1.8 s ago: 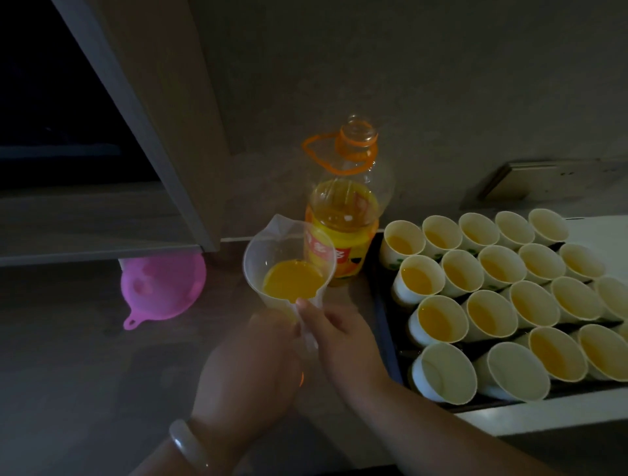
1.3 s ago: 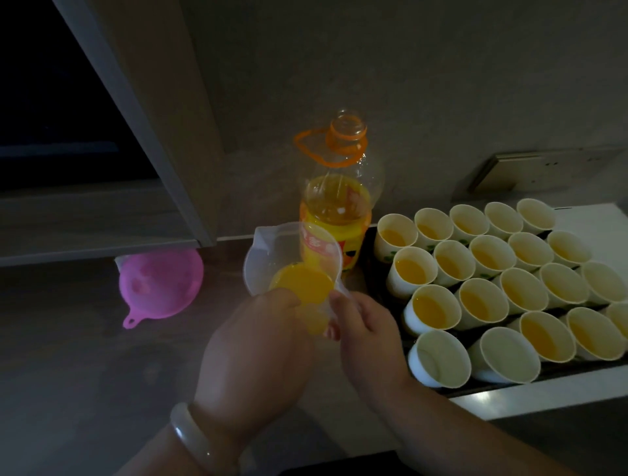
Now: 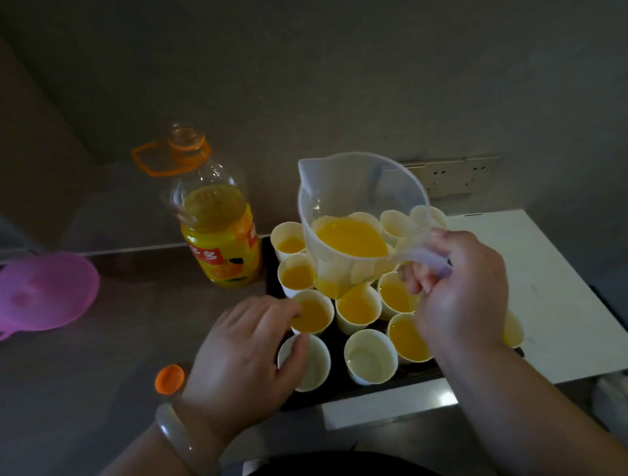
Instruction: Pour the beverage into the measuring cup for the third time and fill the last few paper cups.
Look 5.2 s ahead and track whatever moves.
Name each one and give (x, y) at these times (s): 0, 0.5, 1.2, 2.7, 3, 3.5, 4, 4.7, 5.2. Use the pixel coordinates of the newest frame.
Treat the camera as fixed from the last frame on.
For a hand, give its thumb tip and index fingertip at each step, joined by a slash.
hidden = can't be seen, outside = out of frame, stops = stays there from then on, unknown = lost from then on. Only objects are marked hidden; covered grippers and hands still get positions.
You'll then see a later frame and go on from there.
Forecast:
clear plastic measuring cup: (358, 220) (411, 210) (407, 208) (443, 236) (433, 238) (429, 242) (426, 249) (422, 250) (425, 245)
white paper cup: (371, 357) (371, 357) (373, 353) (359, 295) (358, 289) (351, 287) (353, 292) (353, 295) (353, 289)
left hand: (306, 333)/(300, 313) (398, 393)/(365, 322) (397, 377)/(370, 337) (392, 319)/(351, 262) (395, 313)/(348, 245) (384, 310)/(340, 248) (384, 315)/(340, 252) (386, 317)/(343, 253) (384, 312)/(341, 247)
right hand: (429, 234)/(413, 270) (473, 217)/(471, 245) (463, 212)/(457, 232) (505, 182)/(518, 207) (485, 185)/(491, 208) (457, 187)/(475, 204) (443, 192)/(466, 203) (429, 191)/(457, 200) (429, 186)/(465, 194)

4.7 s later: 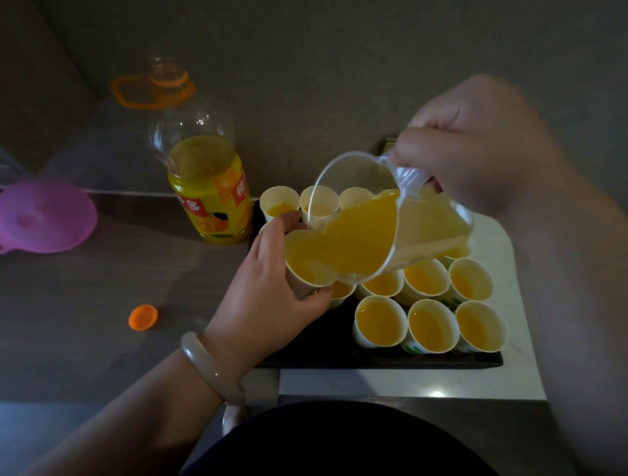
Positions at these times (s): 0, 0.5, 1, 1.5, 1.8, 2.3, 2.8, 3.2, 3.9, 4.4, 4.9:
clear plastic measuring cup: (381, 220) (383, 214) (380, 215) (397, 201) (401, 185) (400, 184) (391, 179) (387, 171) (381, 178) (375, 182) (369, 180)
white paper cup: (311, 261) (312, 256) (308, 255) (316, 264) (333, 285) (344, 306) (338, 308) (335, 318) (334, 328) (330, 323) (330, 323)
left hand: (339, 289)/(307, 215) (339, 285)/(306, 209) (336, 285)/(300, 206) (344, 294)/(309, 215) (360, 317)/(331, 237) (365, 334)/(354, 249) (352, 336)/(356, 262) (338, 344)/(354, 279) (327, 358)/(348, 297) (325, 337)/(329, 276) (315, 345)/(263, 287)
right hand: (394, 151)/(432, 169) (394, 145)/(439, 162) (406, 144)/(453, 165) (479, 140)/(484, 170) (499, 130)/(498, 134) (495, 128)/(490, 139) (474, 126)/(470, 131) (465, 122)/(466, 134) (458, 127)/(456, 134) (448, 132)/(450, 142) (442, 124)/(440, 133)

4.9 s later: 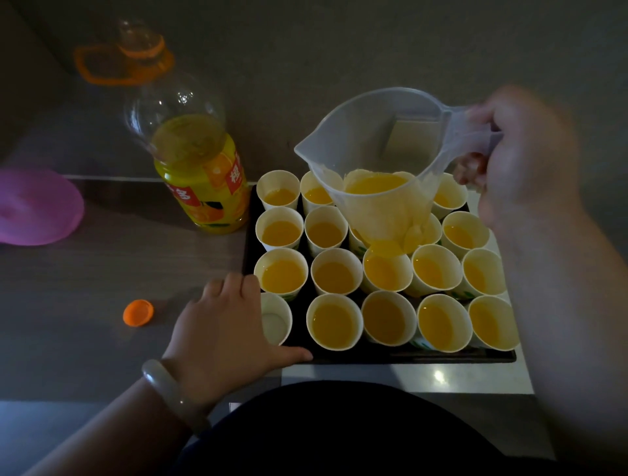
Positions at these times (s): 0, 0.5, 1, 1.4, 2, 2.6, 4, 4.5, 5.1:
clear plastic measuring cup: (379, 168) (374, 169) (372, 171) (352, 180) (339, 167) (344, 169) (328, 167) (327, 164) (334, 146)
white paper cup: (272, 318) (255, 314) (261, 271) (266, 228) (269, 211) (274, 200) (263, 201) (258, 199) (237, 187)
left hand: (317, 351)/(261, 285) (280, 329)/(252, 293) (287, 302)/(271, 237) (306, 260)/(269, 172) (309, 246)/(273, 179) (314, 239)/(279, 171) (301, 236)/(271, 169) (297, 237)/(265, 166) (294, 227)/(253, 161)
right hand: (471, 100)/(464, 110) (461, 109)/(454, 118) (460, 109)/(459, 126) (426, 105)/(429, 142) (375, 88)/(419, 120) (352, 99)/(406, 116) (335, 94)/(392, 105) (339, 91)/(394, 103) (411, 74)/(417, 105)

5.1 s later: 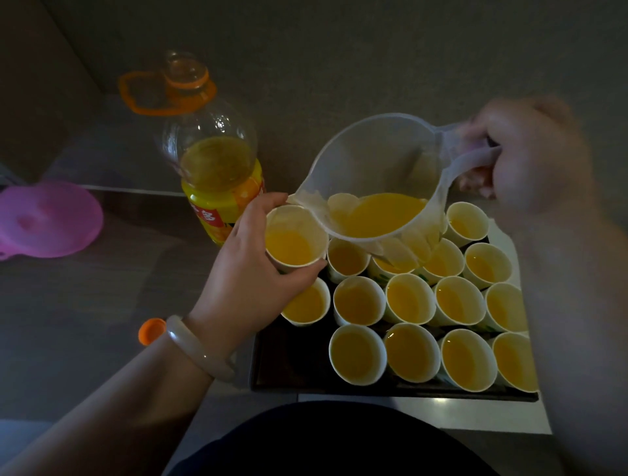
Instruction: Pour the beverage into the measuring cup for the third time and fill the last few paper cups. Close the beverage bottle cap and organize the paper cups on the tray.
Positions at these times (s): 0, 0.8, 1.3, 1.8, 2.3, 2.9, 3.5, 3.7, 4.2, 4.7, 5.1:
clear plastic measuring cup: (378, 187) (365, 165) (360, 166) (352, 176) (349, 174) (344, 178) (276, 194) (245, 202) (198, 226) (189, 265) (202, 256)
white paper cup: (295, 238) (293, 299) (298, 341) (304, 356) (306, 359) (305, 357) (295, 358) stops
left hand: (330, 264)/(293, 196) (323, 348)/(306, 260) (316, 391)/(327, 314) (313, 394)/(325, 321) (312, 392)/(323, 330) (311, 403)/(325, 332) (165, 262)/(177, 255) (141, 259)/(155, 250) (146, 286)/(159, 243) (140, 293)/(155, 286) (168, 332)/(166, 315)
right hand: (463, 124)/(471, 157) (466, 130)/(460, 145) (456, 130)/(450, 141) (449, 143)/(446, 163) (448, 145)/(442, 157) (441, 152)/(439, 173) (376, 173)/(368, 217) (339, 181)/(325, 229) (273, 217)/(263, 252) (243, 268)/(228, 300) (245, 272)/(228, 299)

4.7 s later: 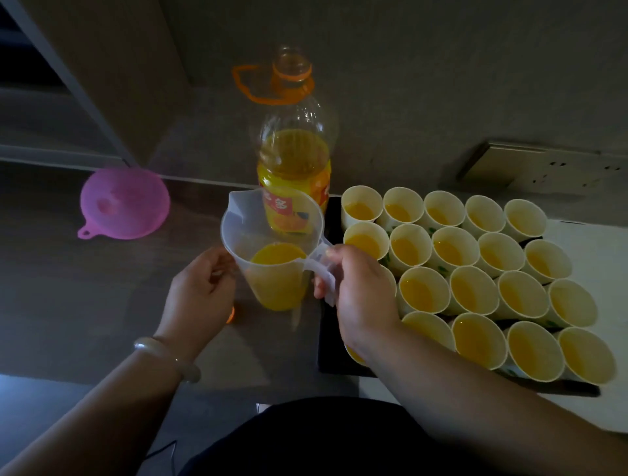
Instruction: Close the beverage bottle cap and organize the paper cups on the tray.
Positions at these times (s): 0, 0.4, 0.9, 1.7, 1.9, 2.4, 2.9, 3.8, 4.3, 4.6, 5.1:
orange bottle cap: (230, 314) (230, 314) (222, 281) (279, 130) (276, 120) (313, 38) (289, 32) (284, 37) (287, 38) (288, 45) (289, 51)
left hand: (227, 271)/(245, 265) (243, 311)/(233, 297) (226, 287)/(229, 272) (311, 135)/(289, 110) (293, 113)/(289, 94) (258, 48)/(248, 23) (298, 92)/(283, 72) (293, 96)/(287, 73) (296, 95)/(291, 73) (293, 97)/(285, 71) (293, 98)/(286, 68)
right hand: (330, 250)/(322, 278) (327, 255)/(312, 280) (329, 241)/(326, 271) (270, 158)/(282, 102) (269, 151)/(280, 104) (295, 69)/(319, 21) (279, 50)/(288, 21) (244, 36)/(297, 46) (248, 38)/(281, 40) (275, 50)/(281, 49) (273, 54)/(278, 40)

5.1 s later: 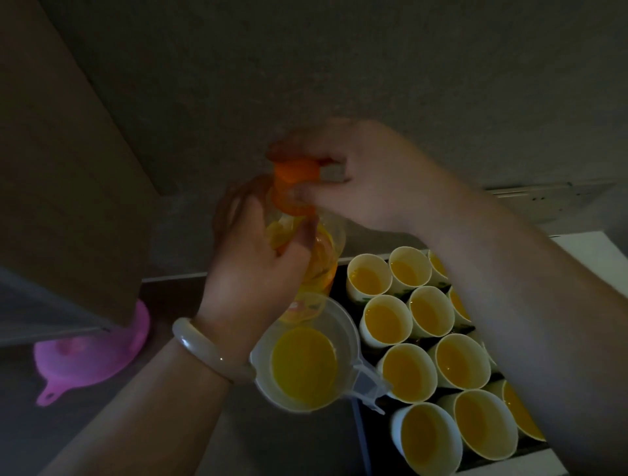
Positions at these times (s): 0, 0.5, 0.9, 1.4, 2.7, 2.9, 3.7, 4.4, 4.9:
clear plastic measuring cup: (306, 354) (306, 354) (306, 354) (306, 354) (306, 354) (306, 354) (306, 354) (289, 357) (295, 366)
left hand: (308, 219)/(285, 177) (307, 217)/(282, 180) (306, 215)/(293, 205) (309, 216)/(291, 184) (315, 210)/(283, 178) (312, 221)/(287, 190) (317, 223)/(268, 167) (251, 273)/(211, 222) (266, 288)/(272, 256)
right hand: (280, 178)/(275, 155) (273, 172)/(271, 136) (252, 169)/(280, 157) (254, 169)/(298, 148) (242, 163)/(294, 150) (256, 178)/(274, 142) (330, 289)/(366, 317) (299, 411)/(313, 429) (360, 351)/(358, 381)

